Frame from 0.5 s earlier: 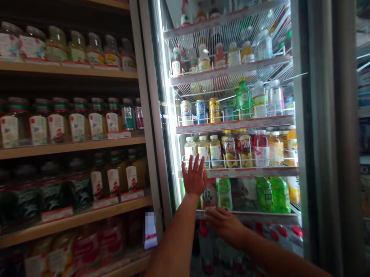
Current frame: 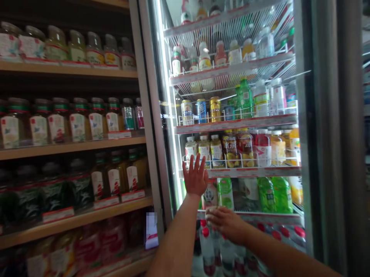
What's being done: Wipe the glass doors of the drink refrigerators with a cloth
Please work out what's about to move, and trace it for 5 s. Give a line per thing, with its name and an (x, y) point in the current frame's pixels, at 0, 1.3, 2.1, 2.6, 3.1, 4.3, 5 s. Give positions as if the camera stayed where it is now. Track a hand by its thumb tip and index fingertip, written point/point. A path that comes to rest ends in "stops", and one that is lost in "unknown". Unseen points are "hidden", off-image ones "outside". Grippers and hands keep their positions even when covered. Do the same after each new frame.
small white cloth: (210, 210) (277, 202) (267, 199) (221, 202) (208, 166) (249, 176) (301, 155)
right hand: (211, 224)/(205, 219) (289, 214)/(277, 204) (281, 211)/(275, 199) (231, 205)/(220, 197) (218, 172)/(209, 164) (262, 178)/(253, 169) (301, 169)/(306, 153)

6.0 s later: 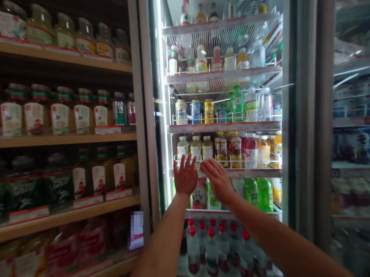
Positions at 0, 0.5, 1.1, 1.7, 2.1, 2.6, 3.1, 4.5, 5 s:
small white cloth: (203, 166) (195, 167) (197, 167) hidden hidden hidden (222, 142) (217, 162) (211, 155)
left hand: (195, 169)/(196, 157) (191, 172)/(188, 157) (200, 175)/(200, 162) (215, 154)/(230, 142) (226, 147)/(240, 136) (238, 141)/(250, 134) (217, 154)/(229, 148) (206, 163)/(216, 153) (214, 182)/(227, 183)
right hand: (210, 172)/(202, 162) (195, 171)/(190, 161) (238, 175)/(236, 162) stops

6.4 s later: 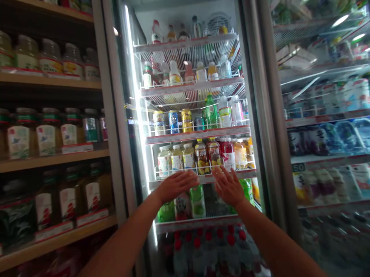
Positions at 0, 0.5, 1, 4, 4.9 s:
small white cloth: (194, 179) (181, 162) (173, 155) (226, 179) (214, 189)
left hand: (184, 184)/(197, 182) (175, 175)/(187, 167) (172, 172)/(181, 160) (207, 208)/(205, 191) (200, 181)/(197, 168)
right hand: (215, 183)/(212, 171) (215, 183)/(212, 171) (216, 183)/(212, 171) (232, 186)/(221, 178) (220, 196)/(209, 190)

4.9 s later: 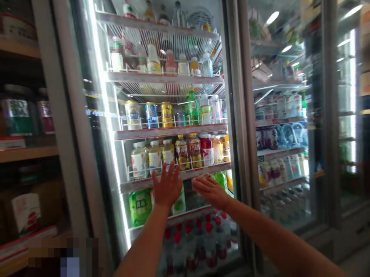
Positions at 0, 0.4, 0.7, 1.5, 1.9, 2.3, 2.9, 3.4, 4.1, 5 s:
small white cloth: (195, 184) (186, 185) (195, 149) (208, 157) (222, 156) (231, 164) (224, 155) (196, 165) (143, 159) (188, 164)
right hand: (201, 190)/(191, 185) (193, 188)/(182, 185) (196, 165)/(189, 156) (212, 169)/(205, 160) (224, 168)/(219, 158) (231, 175)/(231, 164) (225, 164)/(225, 153) (200, 173)/(193, 164) (145, 172)/(134, 164) (190, 174)/(183, 172)

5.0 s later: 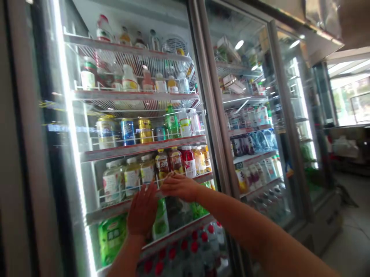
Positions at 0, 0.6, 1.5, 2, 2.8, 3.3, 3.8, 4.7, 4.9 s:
small white cloth: (166, 182) (186, 157) (202, 163) (185, 173) (148, 160) (142, 164) (165, 189) (185, 195) (195, 176)
right hand: (168, 192)/(161, 191) (188, 167)/(180, 162) (204, 173)/(199, 165) (187, 183)/(182, 174) (151, 172)/(140, 164) (144, 178)/(132, 174) (172, 193)/(162, 190) (191, 196)/(180, 194) (199, 185)/(191, 177)

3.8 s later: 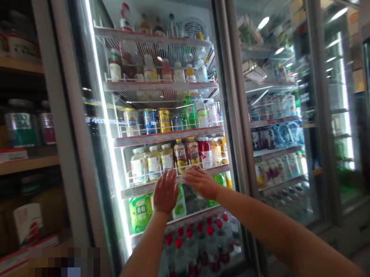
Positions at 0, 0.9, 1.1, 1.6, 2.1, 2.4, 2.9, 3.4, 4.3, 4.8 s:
small white cloth: (186, 175) (204, 182) (214, 165) (220, 174) (214, 176) (205, 167) (181, 171) (138, 171) (196, 160) (210, 180)
right hand: (192, 178)/(183, 175) (210, 183)/(200, 181) (218, 173)/(210, 165) (223, 177)/(216, 169) (218, 180)/(210, 173) (208, 175)/(201, 166) (185, 170)/(176, 165) (146, 172)/(139, 168) (198, 171)/(189, 166) (216, 183)/(206, 178)

